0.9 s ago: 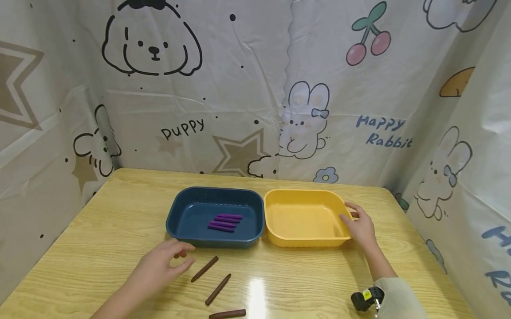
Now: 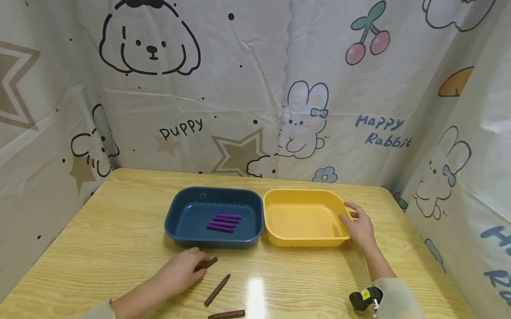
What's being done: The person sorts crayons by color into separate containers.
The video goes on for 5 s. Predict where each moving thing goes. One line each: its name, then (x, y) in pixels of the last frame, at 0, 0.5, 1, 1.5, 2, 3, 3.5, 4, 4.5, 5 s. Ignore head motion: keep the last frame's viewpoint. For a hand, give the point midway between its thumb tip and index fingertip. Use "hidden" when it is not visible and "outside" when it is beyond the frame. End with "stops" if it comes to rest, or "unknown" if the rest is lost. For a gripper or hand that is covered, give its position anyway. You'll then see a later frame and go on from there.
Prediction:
brown crayon: (207, 265) (207, 264) (218, 254) (232, 230) (247, 217) (275, 203) (284, 203) (289, 209) (291, 216) (292, 220)
left hand: (208, 264) (209, 264) (219, 254) (234, 233) (248, 219) (274, 205) (283, 205) (287, 211) (288, 218) (286, 219)

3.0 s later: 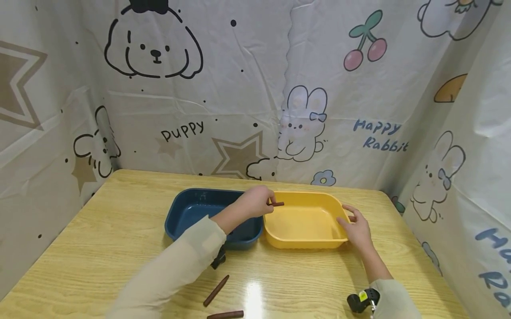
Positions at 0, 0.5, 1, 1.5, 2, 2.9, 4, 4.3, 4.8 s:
brown crayon: (275, 205) (283, 205) (288, 211) (290, 218) (291, 221) (285, 221) stops
left hand: (273, 207) (282, 207) (286, 213) (287, 219) (285, 221) (289, 214) (261, 229) (251, 236) (234, 267)

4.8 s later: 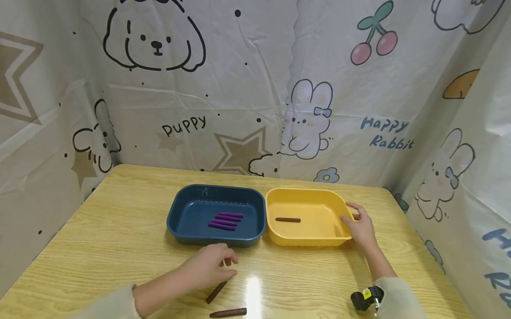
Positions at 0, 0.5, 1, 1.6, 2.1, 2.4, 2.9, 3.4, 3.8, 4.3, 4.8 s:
brown crayon: (218, 289) (221, 285) (224, 281) (230, 267) (247, 241) (261, 229) (273, 215) (285, 207) (290, 209) (290, 205) (291, 209)
left hand: (236, 266) (227, 282) (222, 283) (232, 267) (250, 243) (262, 231) (273, 216) (284, 208) (290, 208) stops

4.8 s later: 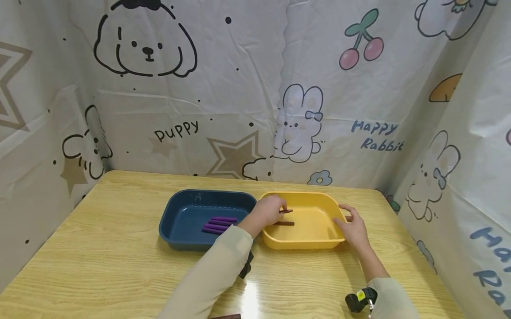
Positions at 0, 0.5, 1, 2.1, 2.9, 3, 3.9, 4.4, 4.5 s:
left hand: (283, 212) (278, 216) (277, 215) (285, 211) (273, 216) (271, 218) (246, 271) (229, 308) (228, 311)

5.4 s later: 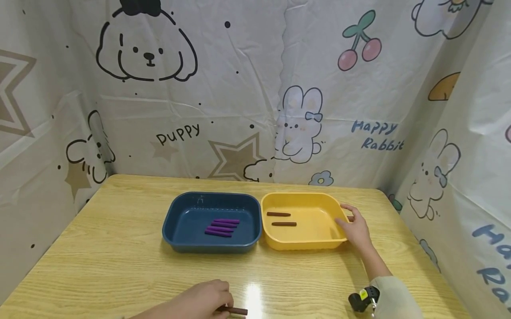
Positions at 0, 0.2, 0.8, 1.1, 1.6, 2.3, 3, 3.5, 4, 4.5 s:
brown crayon: (232, 310) (236, 295) (252, 262) (265, 248) (283, 231) (293, 229) (293, 229) (291, 230) (292, 231) (286, 231)
left hand: (230, 310) (235, 295) (249, 262) (262, 249) (281, 232) (289, 230) (286, 228) (283, 227) (284, 227) (288, 217)

